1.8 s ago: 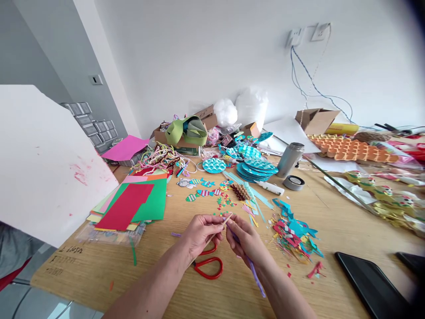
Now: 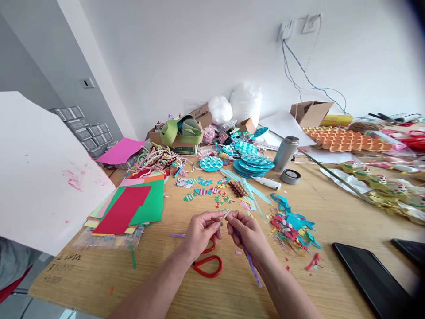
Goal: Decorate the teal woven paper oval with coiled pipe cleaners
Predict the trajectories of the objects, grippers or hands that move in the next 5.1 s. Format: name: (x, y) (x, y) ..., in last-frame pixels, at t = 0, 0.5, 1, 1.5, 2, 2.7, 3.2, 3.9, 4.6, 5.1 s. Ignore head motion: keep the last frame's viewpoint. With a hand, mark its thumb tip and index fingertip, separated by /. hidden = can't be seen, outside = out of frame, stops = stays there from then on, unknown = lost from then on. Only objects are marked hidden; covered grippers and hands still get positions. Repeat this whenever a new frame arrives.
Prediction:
wooden skewer: (222, 221) (227, 215) (226, 214) (224, 218) (206, 268) (227, 254) (253, 237) (220, 240) (199, 255) (218, 220)
purple pipe cleaner: (248, 255) (249, 259) (247, 259) (248, 260) (255, 265) (226, 200) (228, 196) (208, 187) (230, 235) (243, 257)
left hand: (225, 223)/(226, 214) (218, 224)/(230, 213) (217, 225)/(229, 213) (225, 222)/(228, 217) (224, 227)/(226, 222) (207, 210)/(205, 208) (214, 215)/(210, 216) (198, 204)/(198, 200) (220, 218)/(216, 214) (223, 222)/(219, 222)
right hand: (227, 213)/(229, 223) (227, 213)/(229, 222) (226, 214)/(229, 221) (226, 215)/(229, 223) (219, 227)/(224, 235) (216, 229)/(213, 219) (219, 222)/(220, 221) (248, 281)/(236, 289) (223, 224)/(213, 221) (223, 219)/(221, 227)

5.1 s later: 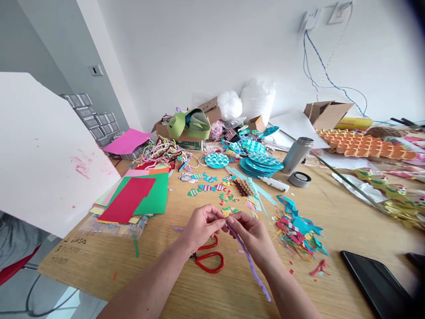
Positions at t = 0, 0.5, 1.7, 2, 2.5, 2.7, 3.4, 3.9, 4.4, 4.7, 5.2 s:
wooden skewer: (224, 218) (224, 218) (226, 219) (226, 216) (226, 217) (227, 216) (228, 217) (213, 244) (215, 241) (221, 217) (232, 213)
purple pipe cleaner: (249, 257) (244, 259) (243, 263) (232, 253) (206, 231) (204, 218) (211, 202) (205, 216) (202, 220) (231, 210) (237, 205)
left hand: (230, 220)/(225, 220) (228, 220)/(226, 223) (225, 220)/(225, 221) (224, 218)/(225, 221) (228, 220)/(225, 222) (226, 220)/(225, 222) (227, 220)/(231, 220) (229, 226)/(230, 223) (221, 211)/(222, 210) (214, 204)/(212, 202) (220, 214)/(218, 214)
right hand: (229, 217)/(226, 225) (229, 216)/(227, 225) (226, 219)/(229, 231) (228, 216)/(227, 230) (226, 220)/(226, 222) (226, 220)/(226, 222) (232, 217)/(231, 218) (232, 223)/(230, 226) (227, 221)/(227, 202) (221, 223)/(217, 220) (238, 216)/(230, 216)

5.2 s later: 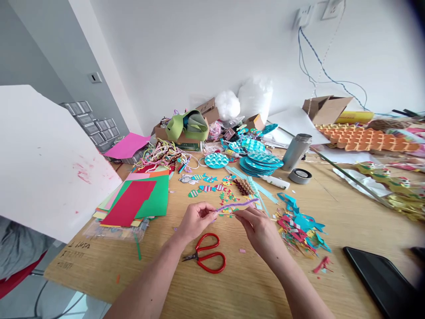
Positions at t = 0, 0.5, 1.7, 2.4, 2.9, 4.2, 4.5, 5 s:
wooden skewer: (231, 213) (232, 214) (234, 215) (249, 204) (250, 195) (242, 188) stops
purple pipe cleaner: (236, 205) (227, 208) (239, 227) (245, 223) (249, 222) (248, 217) (248, 215) (226, 200)
left hand: (219, 214)/(218, 214) (218, 215)/(218, 215) (217, 210)/(216, 213) (222, 213)/(224, 216) (225, 216)/(224, 220) (226, 216)/(226, 218) (226, 218)/(226, 220) (224, 216)/(223, 216)
right hand: (238, 215)/(230, 216) (239, 215)/(232, 217) (227, 223)/(223, 212) (229, 216)/(228, 219) (229, 217)/(226, 217) (229, 217)/(227, 217) (230, 218)/(229, 219) (231, 217)/(228, 220)

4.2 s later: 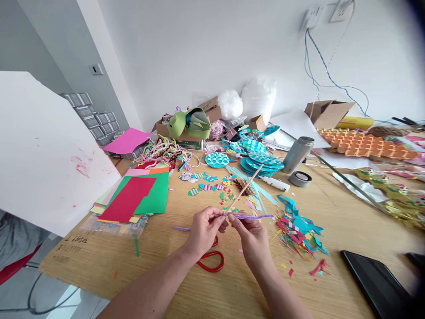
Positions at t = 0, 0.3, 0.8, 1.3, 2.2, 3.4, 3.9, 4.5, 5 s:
wooden skewer: (244, 189) (244, 192) (244, 191) (252, 221) (256, 204) (244, 199) (247, 194) (248, 215) (250, 226)
purple pipe cleaner: (249, 217) (250, 216) (227, 200) (239, 204) (244, 215) (241, 217) (242, 217) (230, 202) (240, 210)
left hand: (227, 216)/(226, 218) (228, 217)/(226, 219) (225, 216)/(223, 216) (223, 221)/(227, 220) (224, 216)/(224, 221) (218, 214)/(222, 217) (223, 214)/(223, 220) (220, 216)/(224, 215) (227, 224)/(226, 227)
right hand: (230, 216)/(228, 216) (231, 218)/(230, 218) (232, 217)/(229, 220) (233, 211)/(231, 216) (232, 216)/(227, 220) (231, 215)/(231, 219) (233, 215)/(233, 220) (237, 210)/(234, 215) (234, 210)/(237, 219)

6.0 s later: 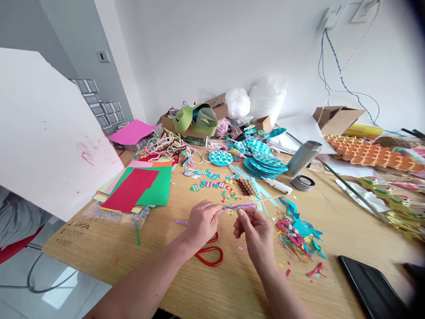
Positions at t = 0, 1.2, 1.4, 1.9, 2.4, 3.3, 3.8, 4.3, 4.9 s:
wooden skewer: (256, 202) (252, 194) (253, 196) (252, 213) (250, 216) (249, 222) (250, 207) (248, 204) (250, 200)
purple pipe cleaner: (239, 206) (243, 219) (245, 216) (240, 205) (231, 207) (236, 218) (238, 206) (236, 214) (232, 212)
left hand: (221, 210)/(225, 213) (226, 213)/(227, 218) (227, 216)/(229, 221) (221, 213)/(228, 212) (223, 214)/(224, 216) (223, 222)/(226, 225) (221, 210)/(224, 212) (224, 214)/(226, 211) (225, 211)/(227, 217)
right hand: (240, 211)/(238, 215) (235, 214)/(234, 223) (238, 211)/(235, 221) (242, 207)/(239, 221) (238, 208)/(237, 226) (239, 210)/(236, 221) (242, 209)/(241, 210) (234, 212)/(236, 221) (234, 211)/(234, 221)

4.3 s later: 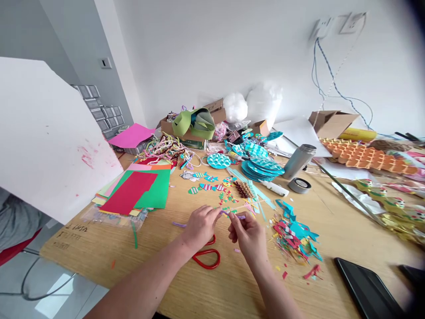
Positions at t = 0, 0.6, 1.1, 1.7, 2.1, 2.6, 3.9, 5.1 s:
wooden skewer: (244, 206) (246, 202) (239, 213) (238, 224) (237, 219) (242, 205) (246, 207) (238, 213)
purple pipe cleaner: (232, 215) (228, 213) (225, 209) (234, 218) (230, 219) (228, 211) (229, 219) (220, 207)
left hand: (220, 216)/(223, 213) (221, 213)/(224, 219) (216, 215)/(222, 212) (225, 226)/(227, 223) (221, 222)/(224, 224) (223, 214)/(223, 223) (224, 217)/(222, 226) (215, 211)/(219, 213)
right hand: (230, 213)/(232, 223) (231, 213)/(231, 223) (239, 207)/(236, 215) (234, 211)/(237, 220) (235, 212)/(236, 224) (235, 214)/(234, 224) (241, 209)/(236, 214) (240, 208)/(238, 219)

